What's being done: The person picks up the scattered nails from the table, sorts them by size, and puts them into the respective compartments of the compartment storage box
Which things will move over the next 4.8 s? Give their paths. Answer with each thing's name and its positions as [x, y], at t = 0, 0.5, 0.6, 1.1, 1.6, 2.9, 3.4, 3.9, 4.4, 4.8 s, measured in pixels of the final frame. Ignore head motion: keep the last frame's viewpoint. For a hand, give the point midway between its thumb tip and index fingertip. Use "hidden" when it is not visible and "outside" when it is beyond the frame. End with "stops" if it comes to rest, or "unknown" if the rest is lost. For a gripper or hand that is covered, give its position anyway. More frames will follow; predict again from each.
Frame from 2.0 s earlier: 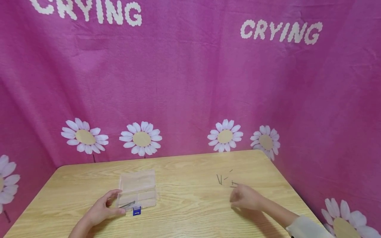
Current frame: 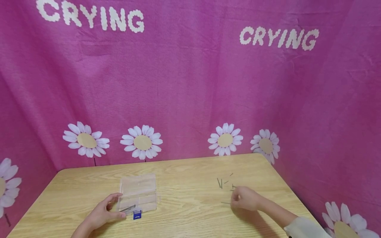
long gray metal nail: [226, 203] [210, 201] [207, 202] [191, 204] [177, 203] [142, 204] [130, 206] [128, 208] stops
right hand: [233, 201] [218, 199] [215, 198] [201, 200] [187, 199] [154, 199] [142, 201] [140, 204] stops

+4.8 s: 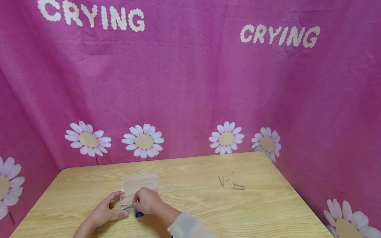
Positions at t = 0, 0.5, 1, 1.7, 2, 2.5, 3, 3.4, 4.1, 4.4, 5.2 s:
right hand: [140, 201] [140, 197] [149, 193] [167, 189] [176, 186] [193, 183] [209, 180] [222, 179] [239, 183] [241, 186] [243, 187]

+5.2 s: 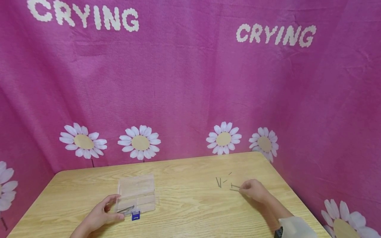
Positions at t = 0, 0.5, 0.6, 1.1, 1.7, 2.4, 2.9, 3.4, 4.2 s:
long gray metal nail: [235, 190] [233, 189] [230, 189] [221, 187] [212, 187] [200, 187] [190, 189] [180, 190] [160, 197]
right hand: [240, 188] [237, 188] [235, 187] [227, 185] [218, 185] [208, 183] [199, 185] [189, 186] [169, 193]

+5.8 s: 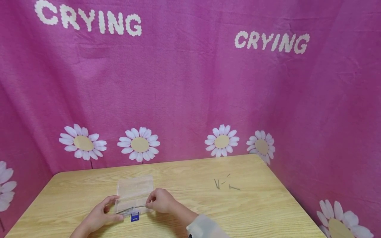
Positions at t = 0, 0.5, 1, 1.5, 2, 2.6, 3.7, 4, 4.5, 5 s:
long gray metal nail: [235, 188] [235, 188] [235, 188] [235, 188] [235, 188] [235, 188] [235, 188] [235, 188] [233, 187] [223, 185]
right hand: [151, 202] [150, 201] [161, 195] [174, 190] [189, 185] [213, 181] [239, 185] [239, 186] [238, 185] [229, 183]

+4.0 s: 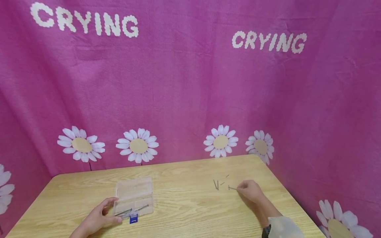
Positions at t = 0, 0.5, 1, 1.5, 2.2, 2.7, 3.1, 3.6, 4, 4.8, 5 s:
long gray metal nail: [233, 188] [231, 188] [222, 185] [207, 185] [183, 190] [164, 196] [151, 202] [144, 206] [142, 207] [142, 207] hidden
right hand: [238, 186] [237, 186] [227, 184] [214, 184] [190, 187] [173, 192] [161, 198] [154, 201] [152, 202] [159, 194] [165, 191]

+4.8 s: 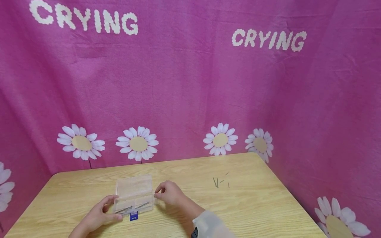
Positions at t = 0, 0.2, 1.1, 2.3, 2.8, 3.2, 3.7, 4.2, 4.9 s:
long gray metal nail: [217, 182] [217, 182] [217, 182] [217, 182] [217, 181] [218, 181] [217, 181] [206, 183] [191, 187]
right hand: [159, 192] [165, 189] [194, 180] [219, 183] [220, 183] [223, 181] [222, 180] [212, 181] [198, 184]

